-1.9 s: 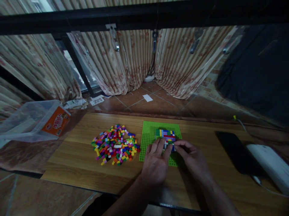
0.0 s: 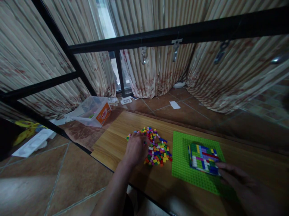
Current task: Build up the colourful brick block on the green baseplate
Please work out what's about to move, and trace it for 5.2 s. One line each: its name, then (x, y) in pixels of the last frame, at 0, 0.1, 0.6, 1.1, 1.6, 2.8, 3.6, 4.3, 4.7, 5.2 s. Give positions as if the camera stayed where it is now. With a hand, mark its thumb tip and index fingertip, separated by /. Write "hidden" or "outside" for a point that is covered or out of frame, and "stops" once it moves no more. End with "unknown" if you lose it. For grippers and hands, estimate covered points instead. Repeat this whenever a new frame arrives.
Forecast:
long white brick: hidden hidden hidden (152, 139) (202, 161) (211, 167) stops
left hand: (146, 144)/(151, 145) (146, 146)/(150, 147) (148, 144)/(149, 149) (149, 139)/(149, 142) (198, 159)/(197, 164) (204, 162)/(190, 142) (205, 162)/(194, 145) (203, 161)/(193, 144) (182, 148)/(183, 141) (140, 136)/(142, 135)
right hand: (220, 169)/(216, 167) (220, 169)/(216, 167) (219, 168)/(216, 166) (220, 166)/(215, 164) (232, 168)/(225, 164) (218, 170)/(218, 170) (221, 169)/(220, 169) (224, 169)/(220, 165) (226, 167)/(224, 165) (213, 164)/(211, 162)

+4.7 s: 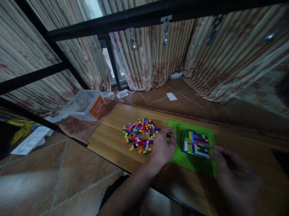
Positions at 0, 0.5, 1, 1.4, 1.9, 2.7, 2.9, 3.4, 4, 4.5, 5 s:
small yellow brick: hidden hidden hidden hidden (185, 149) (195, 148) (193, 148) (197, 148) (224, 154) (213, 155) (213, 153)
small green brick: hidden hidden hidden hidden (182, 147) (190, 147) (188, 146) (190, 145) (153, 126) hidden hidden
left hand: (174, 135)/(176, 130) (134, 127)/(136, 126) (136, 133)/(135, 132) (146, 133)/(146, 132) (185, 153)/(188, 146) (194, 154)/(193, 150) (193, 151)/(195, 151) (197, 149)/(195, 148) (155, 129)/(156, 129) (147, 129)/(149, 128) (145, 131)/(147, 129)
right hand: (213, 150)/(213, 149) (202, 148)/(201, 147) (205, 147)/(204, 146) (200, 148)/(199, 146) (185, 152)/(182, 149) (194, 150)/(192, 151) (193, 150)/(190, 152) (198, 150)/(193, 154) (228, 153)/(224, 149) (215, 152)/(210, 152) (215, 151)/(210, 151)

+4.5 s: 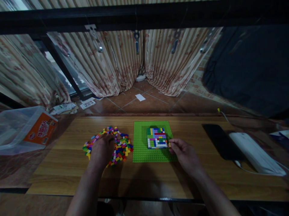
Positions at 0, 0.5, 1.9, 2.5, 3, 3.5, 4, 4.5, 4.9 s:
left hand: (112, 140)/(115, 138) (110, 143)/(114, 139) (149, 147)/(150, 140) (148, 148)/(150, 140) (148, 149)/(150, 140) (149, 149)/(151, 142) (150, 150)/(151, 142) (149, 148)/(151, 140) (149, 149)/(148, 137)
right hand: (170, 142)/(168, 143) (169, 141)/(168, 142) (166, 144)/(167, 143) (165, 144)/(167, 146) (168, 142)/(168, 145) (167, 144)/(168, 145) (166, 144)/(168, 145) (166, 141)/(168, 145) (164, 140)/(165, 143)

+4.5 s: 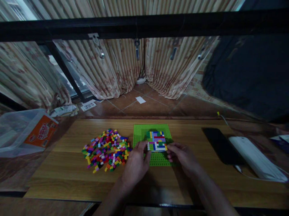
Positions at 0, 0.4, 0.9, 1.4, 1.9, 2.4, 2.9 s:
green baseplate with colourful brick block: (153, 144) (153, 144) (158, 145) (160, 147) (171, 157) (157, 158) (153, 158)
long white brick: (160, 149) (160, 149) (167, 149) hidden hidden hidden hidden
left hand: (149, 152)/(151, 144) (149, 152)/(148, 140) (159, 162)/(154, 144) (158, 161)/(166, 158) (96, 141)/(98, 137) (101, 142)/(102, 143) (99, 139)/(100, 140)
right hand: (165, 145)/(168, 149) (164, 144)/(165, 147) (170, 143)/(170, 146) (160, 147)/(169, 132) (177, 157)/(170, 139) (163, 159)/(151, 142) (160, 160)/(151, 138)

